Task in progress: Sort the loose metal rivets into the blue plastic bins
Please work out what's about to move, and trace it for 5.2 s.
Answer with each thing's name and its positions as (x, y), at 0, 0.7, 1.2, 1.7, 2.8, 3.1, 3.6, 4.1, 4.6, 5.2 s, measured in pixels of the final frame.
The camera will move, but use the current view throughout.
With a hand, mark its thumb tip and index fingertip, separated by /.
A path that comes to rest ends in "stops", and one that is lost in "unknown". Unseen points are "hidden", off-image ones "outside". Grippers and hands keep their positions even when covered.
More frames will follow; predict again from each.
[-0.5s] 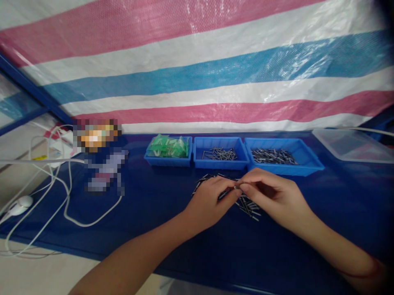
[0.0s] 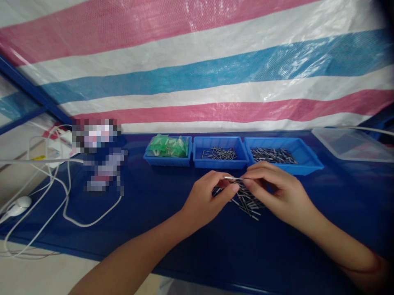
left hand: (236, 188)/(235, 185) (234, 201)/(231, 200) (234, 190)/(234, 190) (229, 183)/(230, 181) (232, 186)/(232, 183) (235, 190)/(236, 189) (222, 195)/(221, 189) (223, 199)/(217, 191) (236, 192)/(230, 190) (237, 191)/(235, 188)
right hand: (245, 185)/(242, 186) (284, 154)/(285, 154) (244, 193)/(237, 190) (245, 186)/(242, 187) (245, 187)/(243, 185) (246, 188)/(249, 190) (285, 151)/(286, 151) (262, 167)/(260, 166) (241, 192)/(238, 191) (241, 192)/(240, 190)

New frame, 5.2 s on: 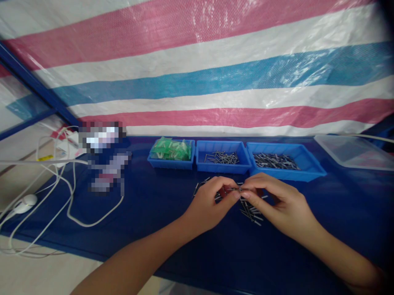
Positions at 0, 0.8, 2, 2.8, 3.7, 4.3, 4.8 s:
metal rivet: (241, 190) (243, 175) hidden hidden hidden hidden hidden
metal rivet: hidden hidden hidden (236, 191) (238, 189) (247, 183) hidden
left hand: (241, 195)/(238, 192) (242, 199)/(235, 190) (227, 197)/(223, 197) (235, 195)/(235, 194) (234, 188)/(234, 187) (236, 195)/(235, 192) (225, 198)/(225, 190)
right hand: (245, 196)/(243, 194) (255, 184)/(251, 184) (247, 186)/(248, 189) (241, 194)/(239, 196) (241, 194)/(237, 194) (257, 183)/(258, 189) (280, 158)/(279, 152)

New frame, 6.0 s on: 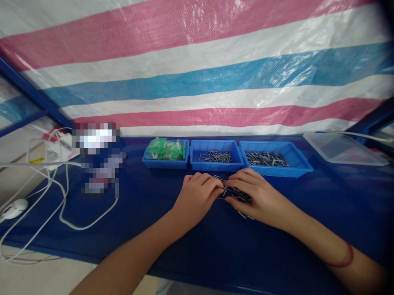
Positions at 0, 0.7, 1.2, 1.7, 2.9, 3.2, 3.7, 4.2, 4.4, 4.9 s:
metal rivet: (223, 189) (228, 186) (222, 187) (245, 159) hidden hidden hidden hidden hidden hidden
metal rivet: hidden hidden hidden hidden hidden hidden (241, 189) (238, 177) (237, 179) (240, 182)
left hand: (222, 190)/(221, 191) (230, 194)/(233, 193) (228, 191)/(221, 190) (228, 196)/(220, 183) (227, 213)/(221, 185) (229, 214)/(223, 185) (236, 214)/(234, 193) (239, 183)/(234, 173) (237, 186)/(236, 179) (241, 192)/(239, 185)
right hand: (229, 197)/(224, 189) (233, 188)/(231, 188) (234, 191)/(228, 187) (256, 167)/(254, 170) (246, 196)/(239, 193) (244, 194)/(242, 196) (246, 193)/(245, 198) (244, 180)/(235, 177) (243, 183)/(236, 181) (246, 184)/(243, 179)

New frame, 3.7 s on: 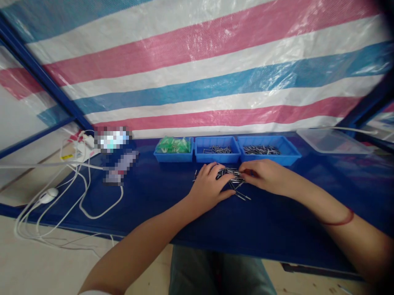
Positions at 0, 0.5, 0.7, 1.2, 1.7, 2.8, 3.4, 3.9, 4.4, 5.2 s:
metal rivet: (239, 173) (235, 161) (234, 162) (236, 162) (230, 164) hidden hidden hidden hidden hidden
left hand: (235, 193)/(233, 177) (236, 165)/(232, 158) (234, 167)/(234, 163) (236, 170)/(235, 166) (232, 167)/(228, 166) (239, 193)/(239, 191) (234, 172)/(235, 172) (233, 171)/(234, 169) (229, 165)/(229, 165) (231, 170)/(233, 172)
right hand: (243, 175)/(243, 180) (240, 163)/(233, 162) (239, 164)/(234, 164) (239, 162)/(238, 160) (238, 165)/(236, 165) (267, 143)/(266, 144) (236, 167)/(235, 170) (235, 167)/(236, 177) (233, 169)/(232, 175) (237, 164)/(242, 167)

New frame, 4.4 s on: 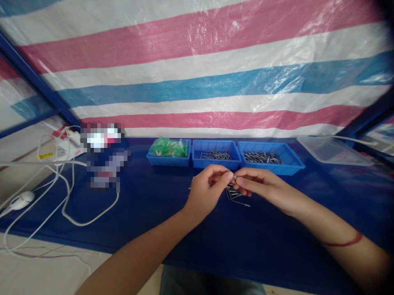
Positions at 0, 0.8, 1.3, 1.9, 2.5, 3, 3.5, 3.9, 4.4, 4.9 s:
metal rivet: hidden hidden hidden hidden (226, 192) (230, 178) (236, 174) (230, 173) hidden hidden
left hand: (230, 176)/(230, 176) (233, 181)/(234, 183) (234, 196)/(233, 192) (227, 191)/(226, 190) (228, 185)/(227, 186) (227, 178)/(230, 179) (234, 182)/(238, 176) (227, 175)/(228, 174) (224, 198)/(225, 193) (212, 204)/(214, 202)
right hand: (235, 181)/(233, 187) (240, 176)/(245, 179) (255, 156)/(253, 153) (237, 178)/(232, 180) (233, 187)/(222, 180) (234, 178)/(231, 178) (238, 171)/(238, 175) (234, 177)/(232, 177) (264, 150)/(263, 151) (245, 169)/(241, 171)

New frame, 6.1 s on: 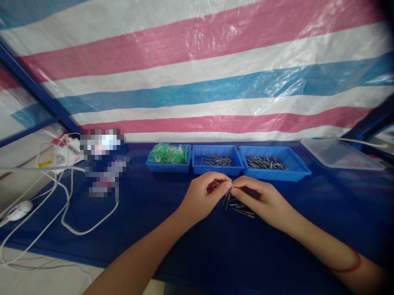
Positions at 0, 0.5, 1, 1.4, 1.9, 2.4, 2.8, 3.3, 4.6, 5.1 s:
left hand: (229, 184)/(231, 183) (229, 186)/(231, 188) (231, 208)/(232, 200) (231, 207)/(227, 204) (224, 199)/(227, 198) (226, 190)/(233, 188) (229, 188)/(227, 190) (228, 187)/(229, 187) (225, 194)/(224, 195) (226, 186)/(226, 186)
right hand: (232, 192)/(230, 195) (239, 188)/(240, 192) (283, 153)/(286, 153) (248, 177)/(246, 175) (236, 190)/(232, 190) (231, 197)/(229, 201) (233, 194)/(230, 198) (236, 190)/(230, 187) (242, 185)/(239, 183) (236, 188)/(232, 191)

